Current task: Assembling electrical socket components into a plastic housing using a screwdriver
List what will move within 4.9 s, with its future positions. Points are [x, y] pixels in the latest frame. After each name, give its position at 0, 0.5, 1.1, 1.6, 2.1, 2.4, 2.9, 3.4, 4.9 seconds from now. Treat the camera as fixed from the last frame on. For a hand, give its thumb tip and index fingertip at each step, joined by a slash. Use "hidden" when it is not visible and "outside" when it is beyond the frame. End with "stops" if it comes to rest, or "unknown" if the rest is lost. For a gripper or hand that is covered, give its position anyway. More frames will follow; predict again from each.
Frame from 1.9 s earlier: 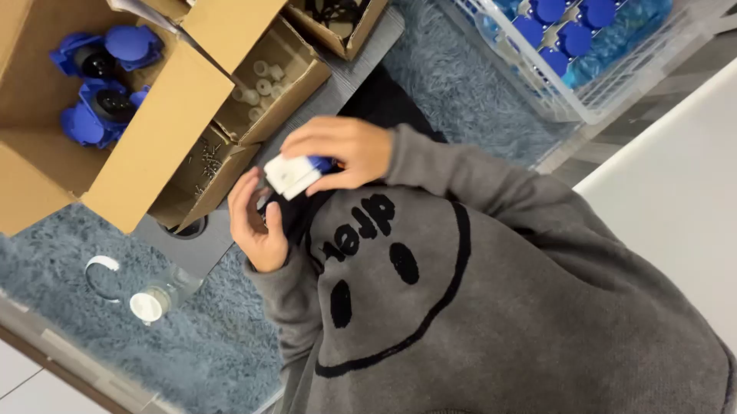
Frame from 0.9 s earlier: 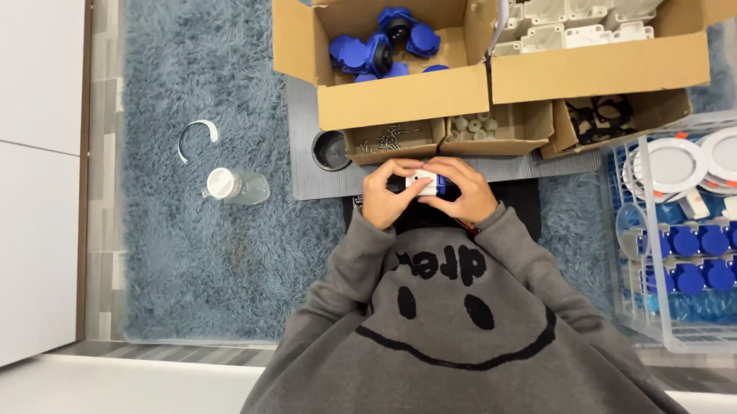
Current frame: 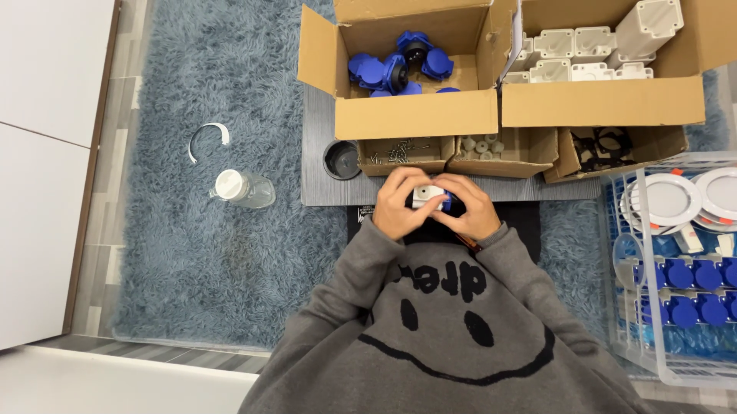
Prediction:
white and blue socket housing: [432, 198] [435, 199] [438, 199] [439, 199] [445, 200] [453, 205] [448, 200] [432, 198] [425, 198]
orange-handled screwdriver: [469, 243] [469, 243] [469, 243] [469, 243] [469, 243] [469, 243] [469, 243] [469, 243] [527, 212]
left hand: [442, 194]/[432, 182] [430, 194]/[432, 186] [426, 195]/[436, 188] [440, 189]/[435, 182] [458, 169]/[464, 159] [492, 155]/[497, 153] [465, 194]/[473, 183] [445, 209]/[445, 189] [437, 209]/[437, 189]
right hand: [428, 210]/[434, 182] [427, 210]/[434, 181] [429, 208]/[436, 180] [429, 208]/[435, 179] [428, 208]/[438, 181] [434, 207]/[442, 183] [439, 212]/[446, 190] [466, 230]/[469, 211] [582, 217]/[573, 210]

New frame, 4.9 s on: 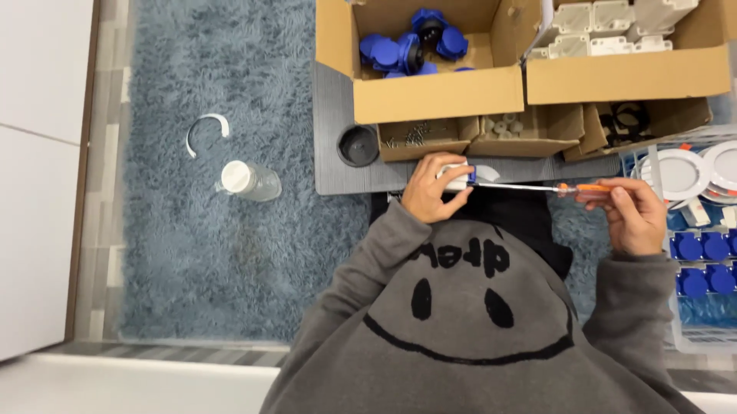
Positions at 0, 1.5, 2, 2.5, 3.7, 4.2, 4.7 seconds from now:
white and blue socket housing: [458, 177] [433, 158] [436, 167] [465, 173] stops
orange-handled screwdriver: [557, 189] [515, 194] [523, 194] [551, 193] [556, 189] stops
left hand: [471, 187]/[471, 167] [438, 171]/[441, 142] [444, 182]/[444, 153] [469, 185]/[472, 157] stops
right hand: [616, 190]/[605, 184] [555, 192]/[540, 192] [544, 205]/[548, 188] [575, 203]/[580, 190] [586, 199]/[589, 180] stops

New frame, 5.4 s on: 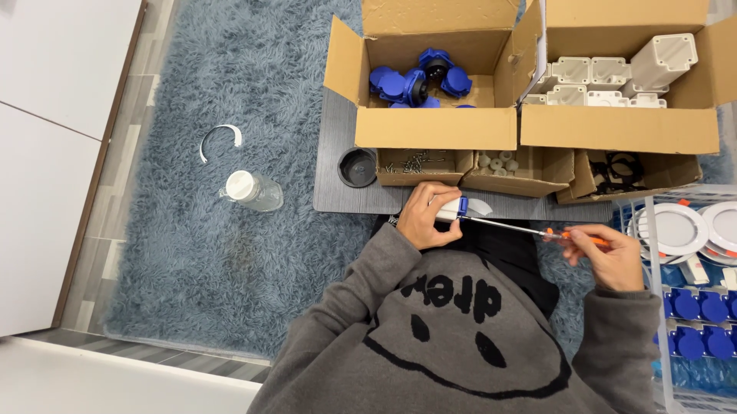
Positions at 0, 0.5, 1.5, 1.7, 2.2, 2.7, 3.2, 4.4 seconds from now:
orange-handled screwdriver: [544, 233] [545, 233] [545, 233] [546, 232] [548, 233] [552, 229] [561, 229] [558, 227]
left hand: [458, 218]/[459, 193] [458, 219]/[459, 193] [458, 219]/[458, 194] [458, 220]/[458, 193] [459, 219]/[459, 194] [467, 219]/[466, 199] [454, 202]/[458, 196] [462, 222]/[461, 189]
right hand: [572, 232]/[567, 232] [573, 232]/[566, 230] [576, 228]/[567, 230] [568, 244]/[573, 227] [575, 236]/[571, 230] [577, 241]/[579, 228] [590, 240]/[596, 228] [599, 234]/[596, 225]

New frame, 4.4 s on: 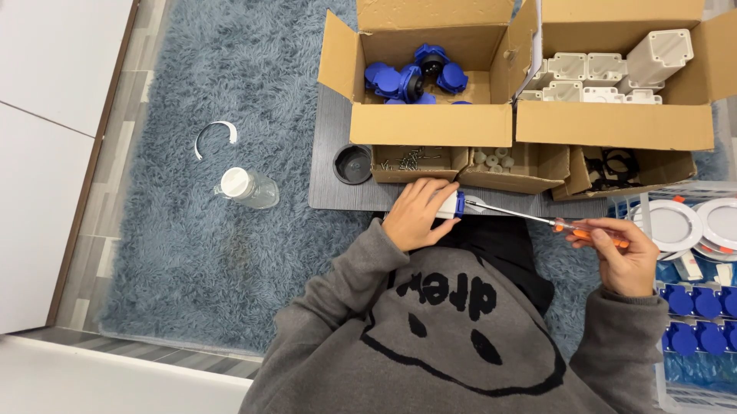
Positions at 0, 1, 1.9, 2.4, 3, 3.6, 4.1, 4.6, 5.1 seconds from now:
orange-handled screwdriver: [553, 223] [544, 230] stops
left hand: [458, 218]/[456, 185] [459, 214]/[458, 208] stops
right hand: [594, 231]/[591, 222] [582, 233]/[577, 227] [578, 228]/[565, 232] [566, 245]/[568, 229] [572, 233]/[569, 223] stops

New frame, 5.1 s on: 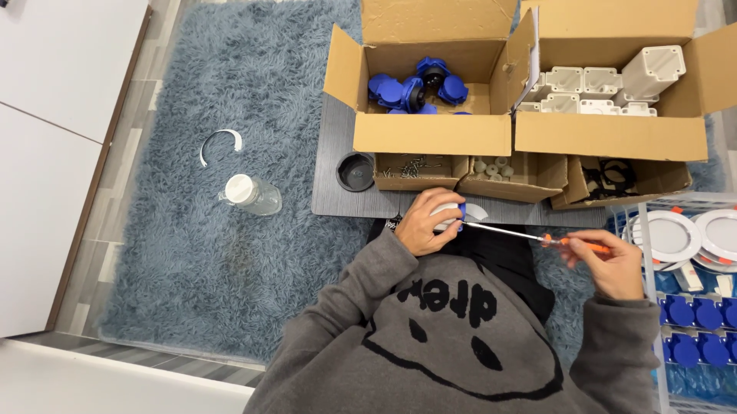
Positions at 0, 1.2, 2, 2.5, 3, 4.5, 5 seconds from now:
left hand: [460, 219]/[460, 216] [456, 223]/[460, 216] [457, 223]/[459, 220] [462, 223]/[459, 221] [465, 219]/[468, 213] [462, 226]/[461, 200] [461, 222]/[459, 213]
right hand: [571, 242]/[568, 236] [568, 248]/[569, 232] [566, 254]/[570, 238] [571, 251]/[574, 236] [579, 249]/[585, 236] [596, 242]/[595, 233] [587, 244]/[583, 236]

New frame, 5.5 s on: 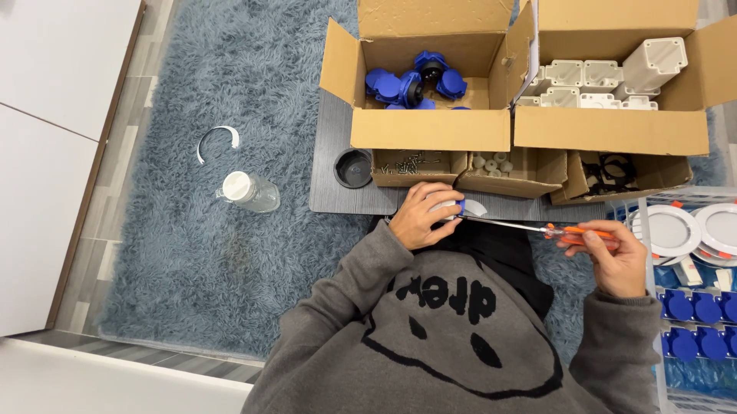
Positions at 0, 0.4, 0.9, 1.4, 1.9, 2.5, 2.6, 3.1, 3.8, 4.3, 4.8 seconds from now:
right hand: [587, 233]/[581, 226] [587, 229]/[578, 226] [585, 229]/[578, 224] [579, 225]/[560, 232] [566, 246]/[572, 225] [568, 243]/[573, 227] [565, 240]/[566, 223] [564, 245]/[573, 226] [566, 245]/[570, 223] stops

